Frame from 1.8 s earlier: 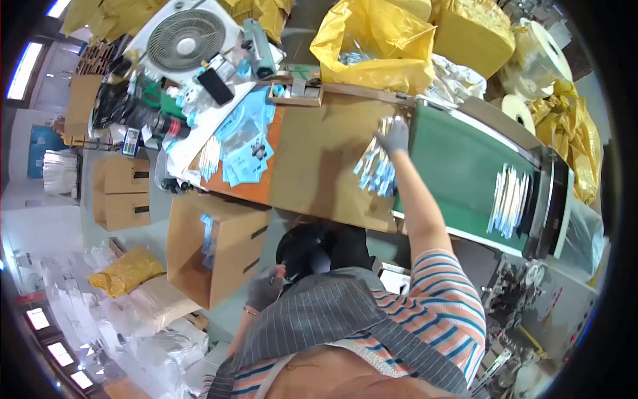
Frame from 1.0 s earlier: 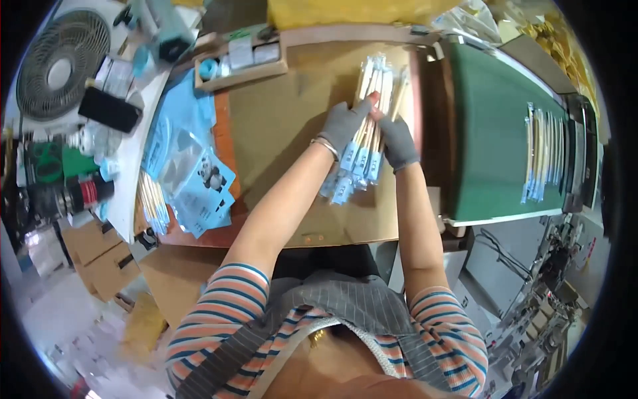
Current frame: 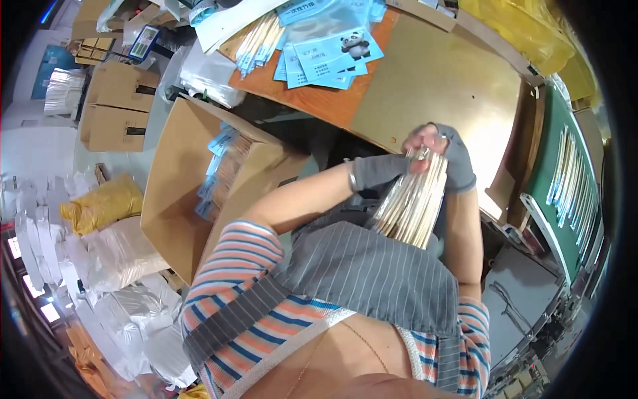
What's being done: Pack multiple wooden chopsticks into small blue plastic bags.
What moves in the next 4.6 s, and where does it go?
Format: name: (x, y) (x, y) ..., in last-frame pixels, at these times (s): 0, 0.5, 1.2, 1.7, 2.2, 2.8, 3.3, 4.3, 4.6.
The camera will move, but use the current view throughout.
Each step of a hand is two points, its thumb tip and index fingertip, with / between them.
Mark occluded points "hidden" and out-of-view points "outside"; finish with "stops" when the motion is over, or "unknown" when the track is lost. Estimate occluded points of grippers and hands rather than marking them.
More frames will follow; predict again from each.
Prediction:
bundle of wrapped chopsticks: (413, 199) (424, 200) (397, 189) (429, 167) (460, 63) (414, 68) stops
blue panda plastic bag: (327, 28) (332, 35) (384, 74) (441, 181) (462, 66) (444, 82) (444, 82) (415, 68) (415, 68)
blue panda plastic bag: hidden hidden hidden (378, 85) (378, 85) (350, 76) (378, 103) (315, 55) (318, 45)
left hand: (421, 165)/(429, 163) (336, 70)/(329, 71) (409, 138)/(412, 126) (439, 155)/(449, 146) (377, 58)/(367, 63) (335, 127)/(338, 121) (352, 143)/(347, 139) (336, 47)/(318, 25) (347, 60)/(339, 37)
right hand: (433, 144)/(420, 139) (454, 144)/(445, 149) (413, 129)/(406, 118) (467, 175)/(473, 171) (504, 100)/(504, 94) (448, 129)/(434, 147) (418, 135)/(415, 145) (414, 98)/(444, 85) (425, 99)/(452, 84)

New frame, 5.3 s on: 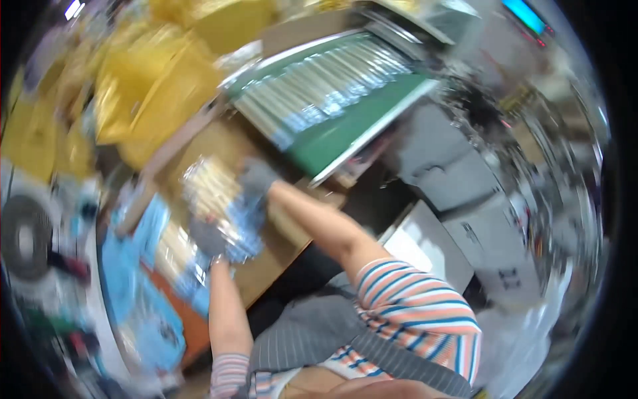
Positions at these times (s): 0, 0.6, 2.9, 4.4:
bundle of wrapped chopsticks: (221, 207) (220, 204) (232, 199) (271, 317)
left hand: (223, 210)/(213, 210) (206, 213)/(188, 212) (208, 198)/(204, 202) (165, 351)/(159, 347)
right hand: (246, 178)/(248, 173) (282, 254)/(282, 217) (225, 159)/(245, 147) (221, 292)/(230, 290)

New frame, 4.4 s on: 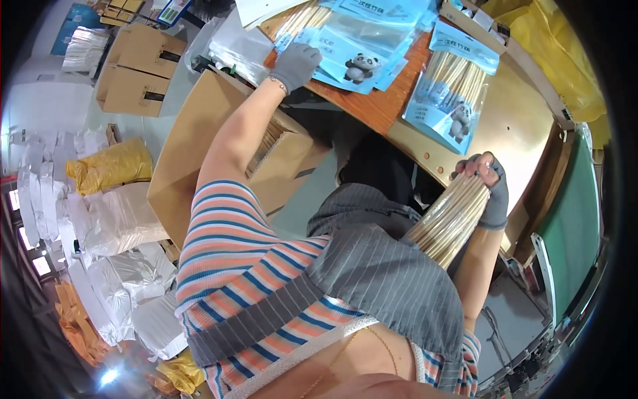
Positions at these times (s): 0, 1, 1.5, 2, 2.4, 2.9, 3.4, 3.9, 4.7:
blue panda plastic bag: (452, 86) (452, 86) (452, 86) (452, 86) (452, 86) (428, 153) (230, 175) hidden hidden
blue panda plastic bag: (359, 42) (436, 117) (494, 226) (580, 102) (462, 82) (444, 163) (233, 157) (244, 145) hidden
bundle of wrapped chopsticks: (451, 217) (436, 226) (496, 227) (484, 133) (464, 77) (444, 167) (226, 144) (247, 150) hidden
left hand: (316, 63)/(319, 56) (455, 193)/(451, 179) (490, 231)/(485, 217) unknown
right hand: (486, 165)/(479, 170) (469, 154)/(465, 143) (509, 236)/(525, 232) unknown

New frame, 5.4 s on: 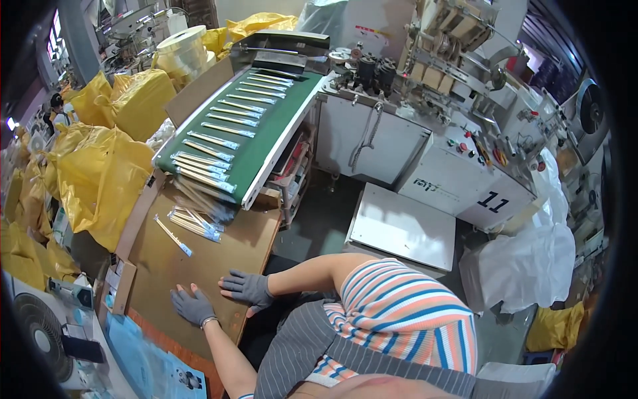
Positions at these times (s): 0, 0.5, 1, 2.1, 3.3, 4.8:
bundle of wrapped chopsticks: (197, 214) (197, 214) (197, 214) (197, 214) (197, 214) (189, 261)
left hand: (191, 286)/(176, 287) (192, 286)/(178, 286) (192, 286)/(177, 287) (191, 286)/(176, 286) (192, 287)/(178, 287) (186, 271)/(171, 268)
right hand: (251, 318)/(223, 290) (251, 316)/(223, 289) (251, 318)/(223, 290) (250, 317)/(222, 289) (250, 318)/(223, 290) (250, 107)/(254, 105)

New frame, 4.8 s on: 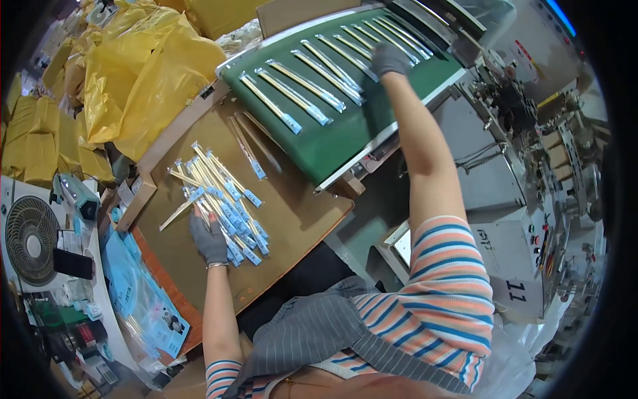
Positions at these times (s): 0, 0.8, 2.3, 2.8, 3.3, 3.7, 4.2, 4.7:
wrapped chopstick pairs: (367, 48) (248, 133) (189, 197) (184, 220) (188, 228) (185, 238) (190, 247) (190, 247)
single wrapped chopstick pair: hidden hidden hidden hidden hidden (200, 176) (195, 230) (219, 231)
left hand: (212, 214)/(196, 204) (252, 137)/(261, 139) (209, 234)/(217, 238) (200, 243)/(205, 246) (199, 251)/(203, 253) (191, 249)/(180, 248) (219, 271)/(230, 268) (242, 271)/(250, 269)
right hand: (369, 54)/(373, 54) (287, 159)/(288, 170) (297, 97)/(304, 91) (251, 128)/(259, 122) (263, 138)/(268, 134) (205, 185)/(206, 187) (191, 225)/(189, 221) (211, 223)/(213, 223)

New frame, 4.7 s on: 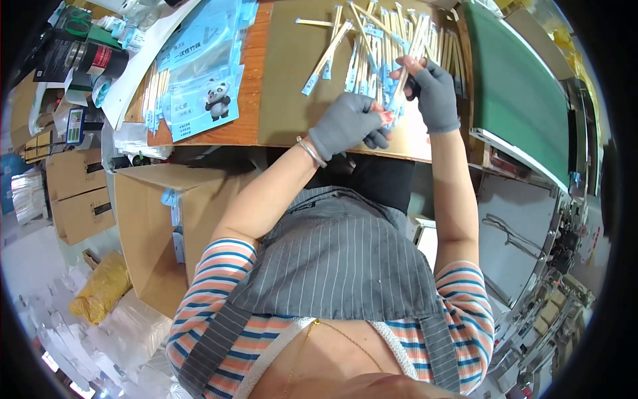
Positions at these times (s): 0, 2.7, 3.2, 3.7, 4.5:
bundle of wrapped chopsticks: (379, 52) (379, 52) (366, 54) (348, 65) (339, 26)
single wrapped chopstick pair: (407, 70) (159, 89) hidden hidden hidden
left hand: (388, 115)/(387, 123) (174, 87)/(174, 88) (150, 101)/(148, 106) (341, 28)/(321, 32) (343, 46)/(335, 37)
right hand: (411, 59)/(399, 61) (437, 37)/(446, 40) (434, 50)/(441, 46) (351, 32)/(370, 40) (338, 36)/(333, 33)

